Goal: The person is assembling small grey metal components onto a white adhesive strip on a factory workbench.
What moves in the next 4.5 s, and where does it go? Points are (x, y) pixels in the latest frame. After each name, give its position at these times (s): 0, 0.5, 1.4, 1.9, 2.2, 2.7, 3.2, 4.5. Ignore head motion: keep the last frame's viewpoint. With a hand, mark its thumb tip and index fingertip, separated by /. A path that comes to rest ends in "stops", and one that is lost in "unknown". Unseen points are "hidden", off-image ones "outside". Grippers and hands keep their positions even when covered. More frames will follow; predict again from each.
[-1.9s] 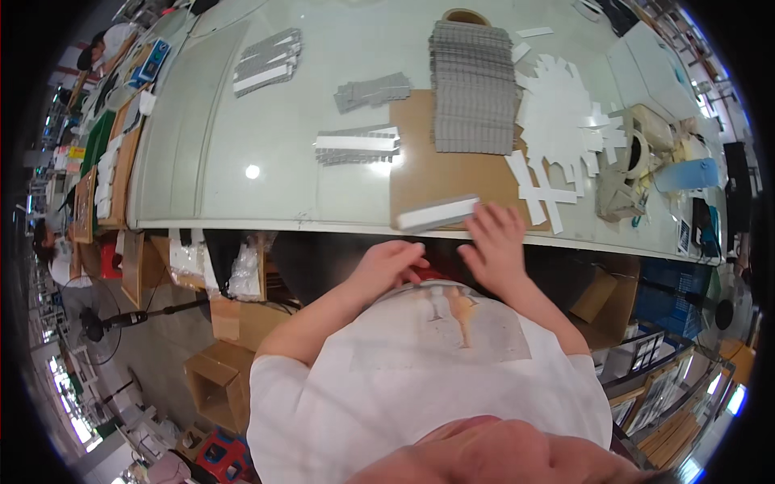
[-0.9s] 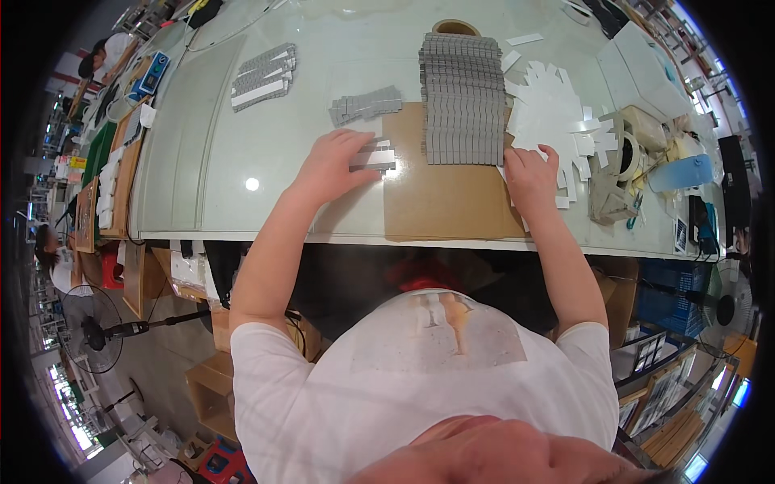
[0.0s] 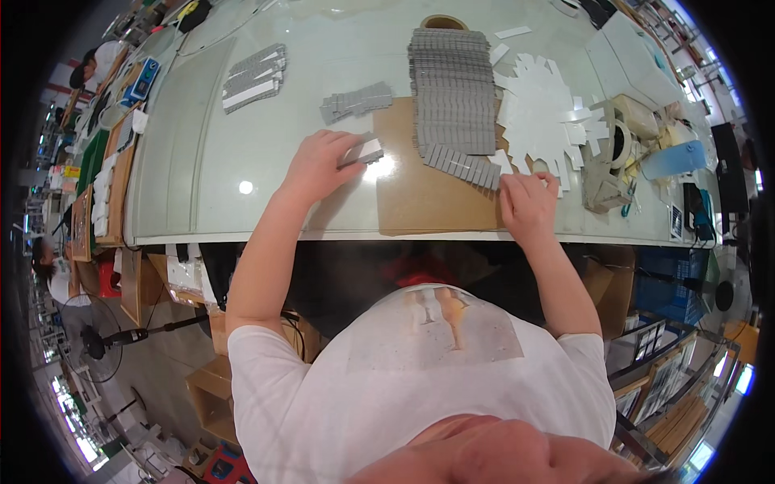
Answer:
grey segmented strip with white backing: (357, 152) (341, 159) stops
grey segmented strip: (461, 166) (467, 182) (448, 204) stops
white adhesive strip: (512, 185) (512, 185) (509, 183) (492, 192) (450, 201) stops
left hand: (358, 168)/(359, 143) (436, 226)/(438, 184) (419, 247)/(421, 222) (414, 243)/(418, 222) (415, 241)/(418, 221) (415, 240)/(417, 222) (413, 239)/(416, 221) (408, 240)/(414, 221)
right hand: (505, 187)/(505, 180) (518, 236)/(526, 218) (527, 222)/(530, 216) (534, 208)/(541, 190) (487, 196)/(486, 190) (482, 197)/(483, 190) (535, 203)/(537, 195) (623, 146)/(624, 141)

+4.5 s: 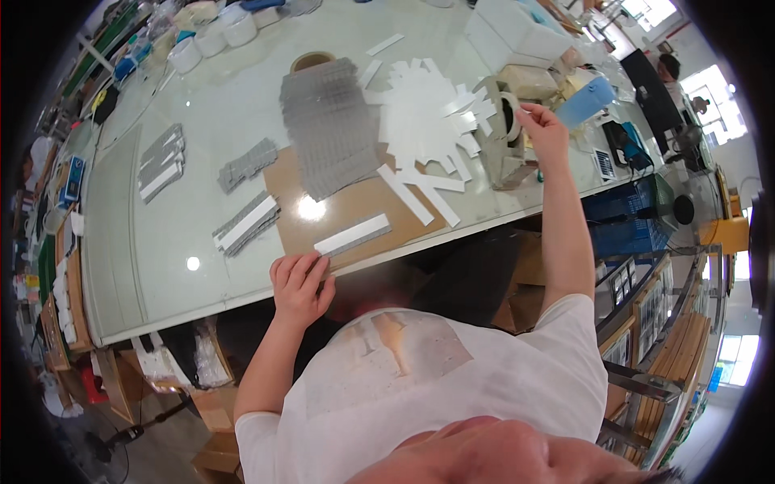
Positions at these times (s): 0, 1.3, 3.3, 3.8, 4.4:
left hand: (329, 277)/(327, 258) (368, 300)/(364, 281) (377, 269)/(385, 239) (367, 272)/(365, 267) (353, 242)/(341, 238)
right hand: (519, 113)/(521, 108) (440, 257)/(444, 249) (404, 247)/(403, 242) (397, 245)/(398, 241) (387, 226)/(392, 223)

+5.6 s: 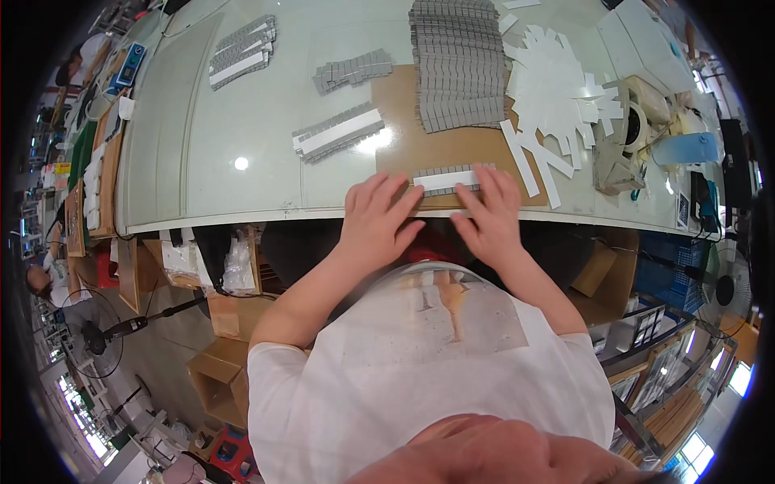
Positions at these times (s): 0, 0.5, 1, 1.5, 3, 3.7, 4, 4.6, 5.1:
grey segmented strip: (454, 180) (452, 177) (387, 201) (333, 130) stops
white adhesive strip: (454, 180) (452, 177) (387, 201) (331, 133) stops
grey segmented strip: (464, 120) (464, 120) (464, 120) (461, 120) (458, 179) stops
white adhesive strip: (521, 159) (521, 159) (521, 159) (521, 159) (501, 175) (458, 179) stops
left hand: (416, 226)/(419, 191) (418, 224)/(418, 196) (363, 213)/(375, 216) (309, 151)/(292, 171) (424, 224)/(427, 199) (424, 222)/(430, 197) (424, 221)/(430, 196) (442, 227)/(450, 201) (446, 222)/(453, 196)
right hand: (454, 216)/(460, 188) (495, 205)/(509, 178) (499, 153)/(497, 142) (507, 116)/(504, 110) (544, 190)/(543, 178) (494, 173)/(492, 167) (495, 173)/(493, 166) (478, 208)/(476, 191) (466, 208)/(462, 190)

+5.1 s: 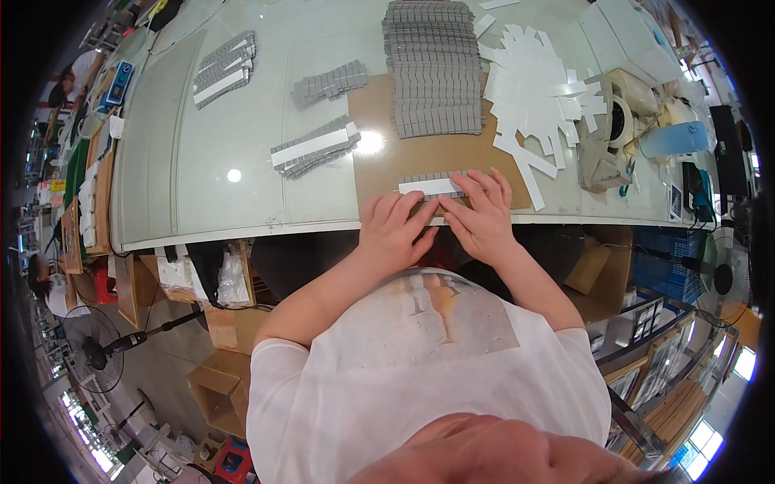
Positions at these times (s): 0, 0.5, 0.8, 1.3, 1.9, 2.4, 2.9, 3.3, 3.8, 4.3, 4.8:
left hand: (429, 230)/(434, 204) (431, 234)/(437, 211) (445, 235)/(452, 207) (446, 233)/(451, 204) (455, 237)/(467, 208) (460, 232)/(474, 200) (442, 250)/(456, 234) (431, 254)/(444, 243) (453, 256)/(453, 234) (428, 225)/(427, 223) (438, 195)/(425, 186)
right hand: (449, 215)/(444, 198) (507, 201)/(509, 190) (473, 216)/(470, 201) (467, 215)/(463, 198) (487, 208)/(486, 192) (482, 205)/(483, 189) (611, 166)/(622, 167) (641, 163)/(638, 159) (495, 244)/(500, 240) (461, 218)/(463, 211) (471, 190)/(480, 192)

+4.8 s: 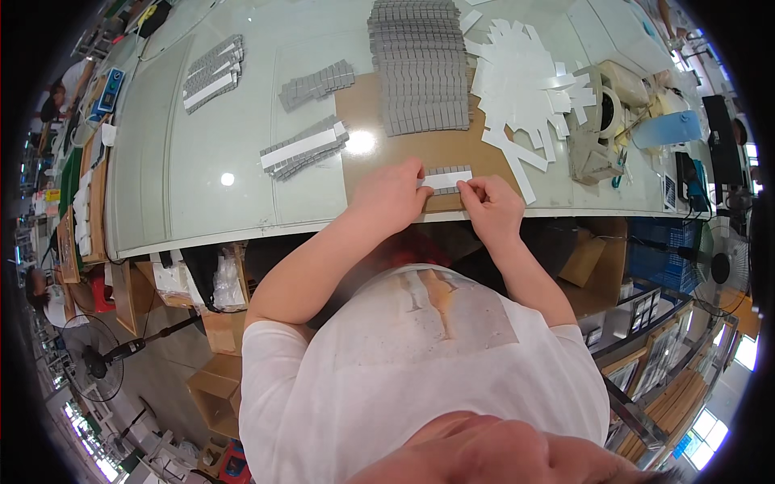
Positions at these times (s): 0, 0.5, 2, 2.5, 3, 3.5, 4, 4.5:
grey segmented strip: (436, 180) (437, 181) (382, 214) (293, 140) stops
white adhesive strip: (437, 180) (438, 181) (382, 214) (292, 141) stops
grey segmented strip: (427, 122) (427, 122) (427, 122) (428, 120) (431, 121) (454, 150) (438, 173) (433, 175)
white adhesive strip: (519, 173) (519, 173) (519, 173) (518, 171) (517, 168) (515, 166) (509, 175) (439, 218)
left hand: (428, 191)/(415, 182) (428, 192)/(410, 184) (363, 234)/(373, 233) (262, 145)/(268, 157) (365, 203)/(357, 201) (433, 212)/(425, 159) (406, 226)/(404, 196) (415, 228)/(412, 196)
right hand: (461, 185)/(470, 187) (477, 206)/(488, 183) (412, 244)/(410, 212) (474, 115)/(474, 111) (483, 127)/(481, 123) (511, 213)/(520, 187) (536, 191)/(538, 185) (463, 203)/(456, 193)

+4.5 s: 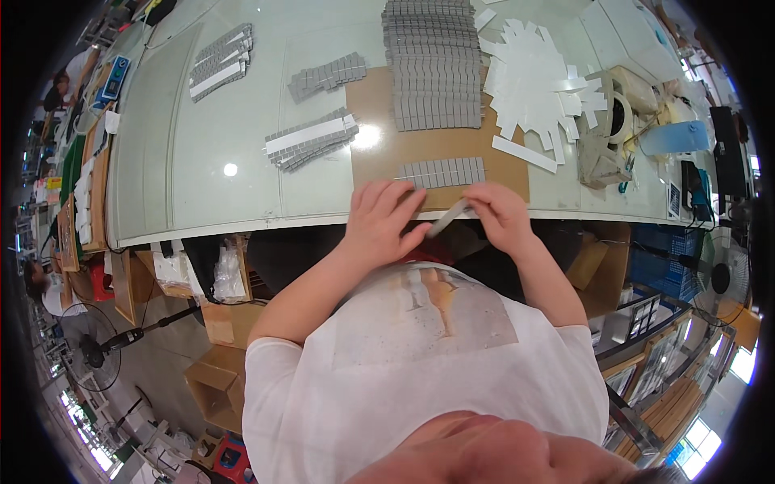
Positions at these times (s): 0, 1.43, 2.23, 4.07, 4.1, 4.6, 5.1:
white adhesive strip: (449, 217) (445, 212) (449, 213) (437, 174) stops
left hand: (422, 225)/(420, 193) (444, 228)/(445, 191) (441, 228)/(446, 193) (411, 224)/(409, 194) stops

